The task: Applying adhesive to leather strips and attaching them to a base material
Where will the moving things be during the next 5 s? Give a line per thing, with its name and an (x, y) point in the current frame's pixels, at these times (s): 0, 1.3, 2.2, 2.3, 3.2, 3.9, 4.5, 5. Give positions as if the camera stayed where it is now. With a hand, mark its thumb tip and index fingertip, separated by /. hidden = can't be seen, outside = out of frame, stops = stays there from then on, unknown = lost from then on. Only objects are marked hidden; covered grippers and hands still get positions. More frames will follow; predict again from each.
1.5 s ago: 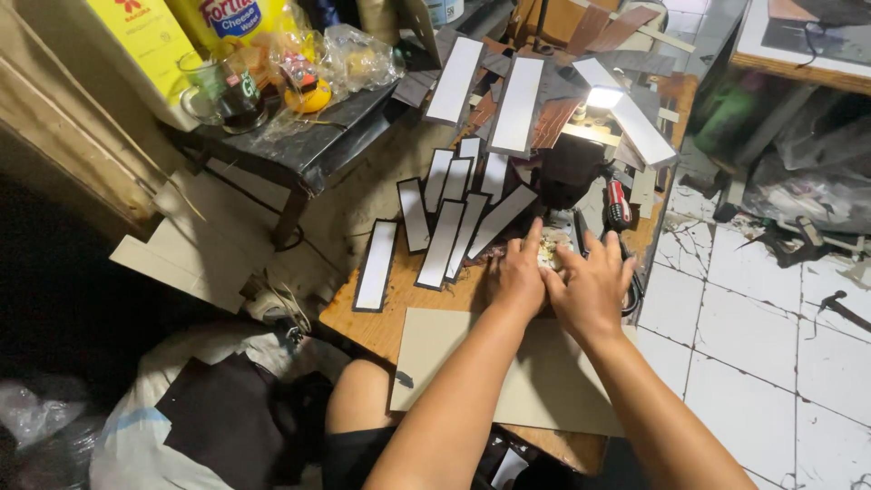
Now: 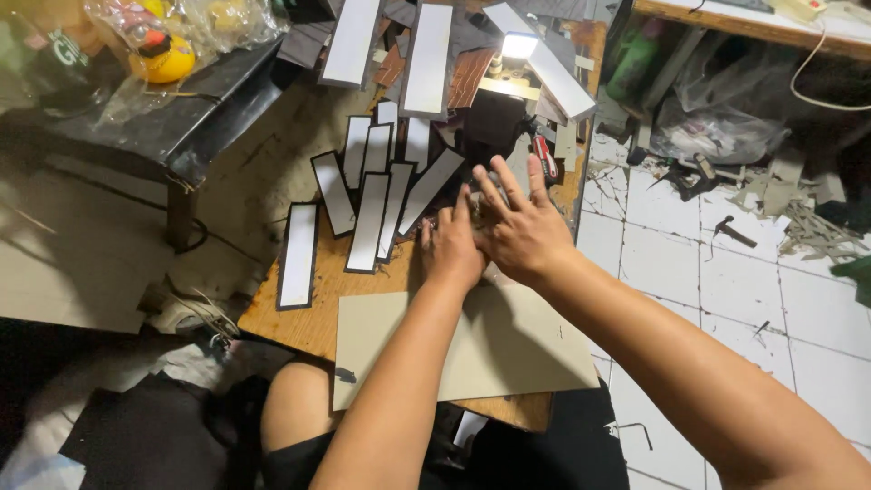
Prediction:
left hand: (475, 244)/(462, 186) (473, 254)/(458, 205) (467, 243)/(463, 187) (473, 241)/(462, 187) (478, 248)/(460, 189) (469, 248)/(452, 186) (503, 239)/(460, 188) (480, 242)/(454, 189)
right hand: (475, 241)/(479, 207) (482, 235)/(470, 204) (476, 238)/(478, 230) (474, 243)/(474, 203) (483, 241)/(484, 215) (487, 251)/(470, 225) (597, 289)/(548, 231) (484, 245)/(496, 187)

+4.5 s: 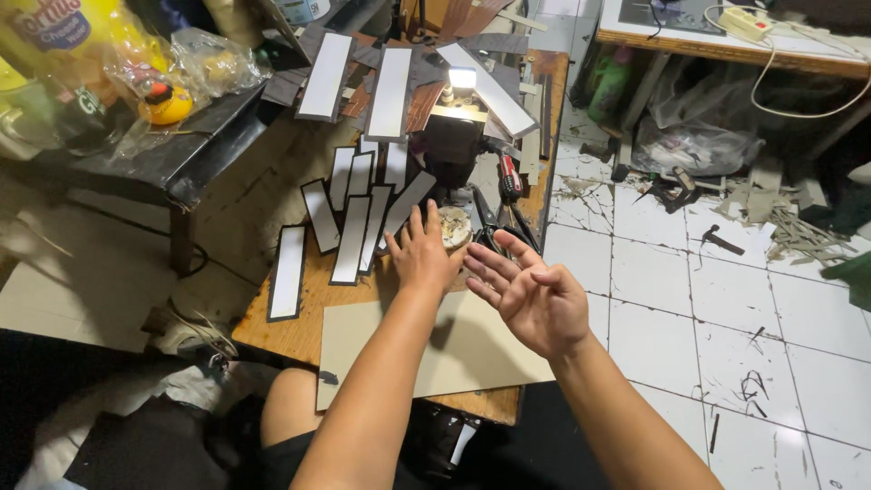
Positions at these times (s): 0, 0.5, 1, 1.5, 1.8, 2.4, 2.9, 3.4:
left hand: (471, 249)/(430, 204) (452, 253)/(426, 206) (452, 251)/(430, 205) (443, 252)/(431, 214) (475, 248)/(423, 205) (472, 238)/(443, 212) (486, 312)/(489, 301) (270, 316)/(281, 314)
right hand: (539, 281)/(497, 234) (453, 254)/(461, 202) (454, 250)/(465, 206) (448, 247)/(428, 212) (471, 273)/(472, 233) (569, 347)/(578, 322) (589, 355)/(600, 332) (606, 390)/(618, 371)

